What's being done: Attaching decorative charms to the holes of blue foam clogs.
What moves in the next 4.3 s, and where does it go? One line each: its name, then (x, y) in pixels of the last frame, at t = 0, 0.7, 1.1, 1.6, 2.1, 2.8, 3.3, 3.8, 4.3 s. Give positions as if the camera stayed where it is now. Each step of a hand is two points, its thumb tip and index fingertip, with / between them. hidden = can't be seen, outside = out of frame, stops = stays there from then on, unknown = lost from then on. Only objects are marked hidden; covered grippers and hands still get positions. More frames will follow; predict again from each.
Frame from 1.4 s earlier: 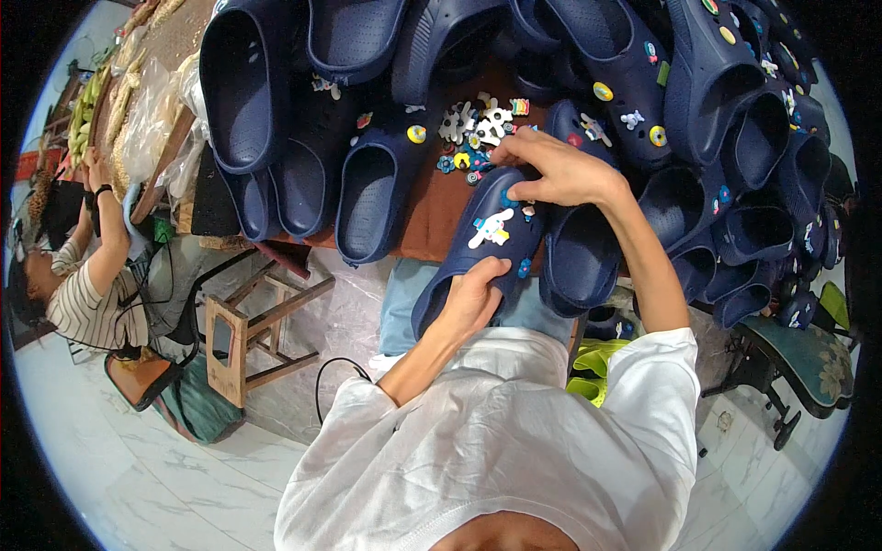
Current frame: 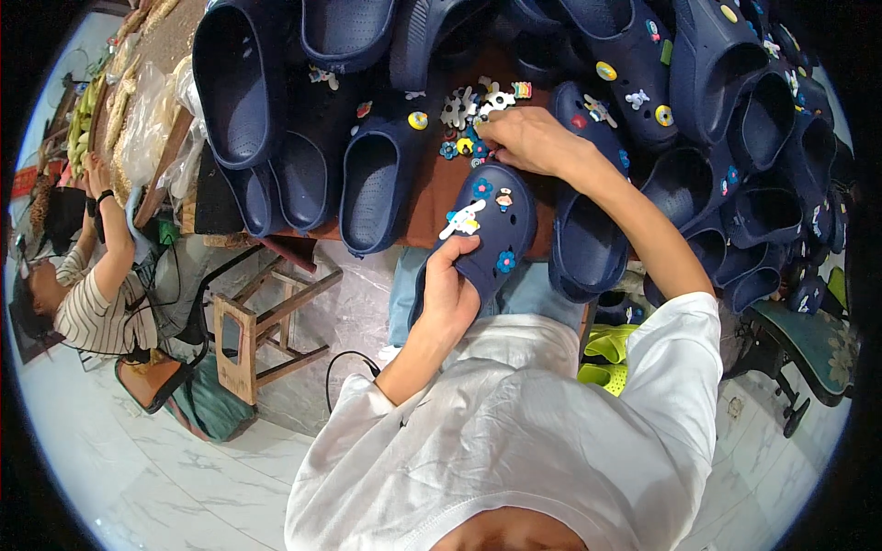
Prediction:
swirl lollipop charm with pink bow: hidden (517, 202) (514, 208) (513, 215) hidden hidden (519, 214) (514, 208) (495, 212)
left hand: (476, 240)/(486, 212) (481, 227)/(488, 198) (487, 233)/(494, 205) (495, 246)/(493, 221) (495, 246)/(495, 217) (464, 227)/(486, 206) (451, 217)/(486, 201) (456, 217)/(485, 199) (476, 257)/(472, 217)
right hand: (501, 151)/(496, 137) (526, 214)/(528, 204) (524, 208)/(527, 203) (520, 211)/(534, 187) (511, 221)/(512, 194) (489, 236)/(491, 209) (533, 200)/(530, 187) (534, 210)/(532, 196) (530, 166)/(530, 160)

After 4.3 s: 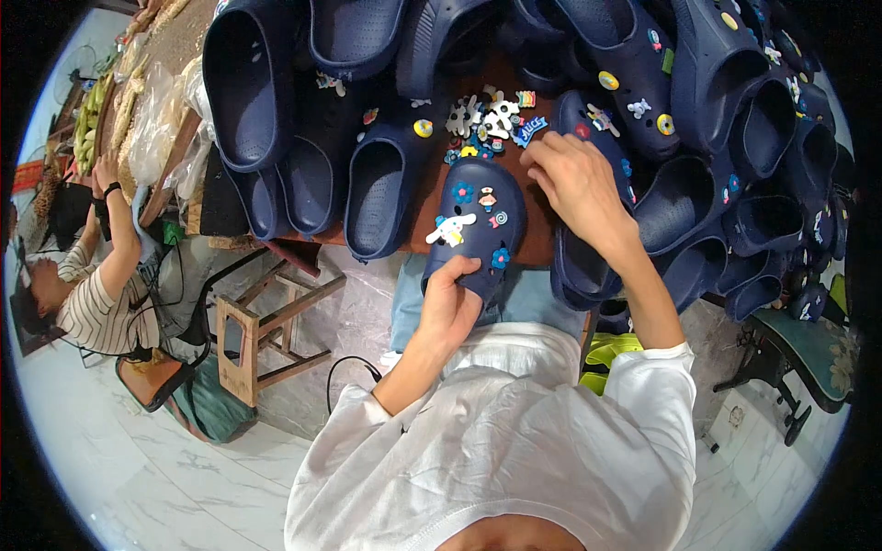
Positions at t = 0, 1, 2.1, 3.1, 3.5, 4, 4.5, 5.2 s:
swirl lollipop charm with pink bow: (498, 219) (493, 199) (496, 200) stops
second swirl lollipop charm with pink bow: hidden (521, 172) (493, 252) (506, 257) (499, 254) stops
left hand: (478, 263)/(475, 224) (475, 248)/(475, 222) (499, 255)/(486, 233) (509, 261)/(493, 241) (504, 258)/(489, 239) (502, 257)/(488, 236) (501, 261)/(484, 240) (483, 258)/(477, 233)
right hand: (533, 173)/(533, 167) (533, 183)/(537, 177) (511, 261)/(505, 250) (521, 249)/(515, 234) (523, 253)/(516, 237) (516, 258)/(513, 249) (516, 260)/(517, 237) (526, 253)/(525, 233)

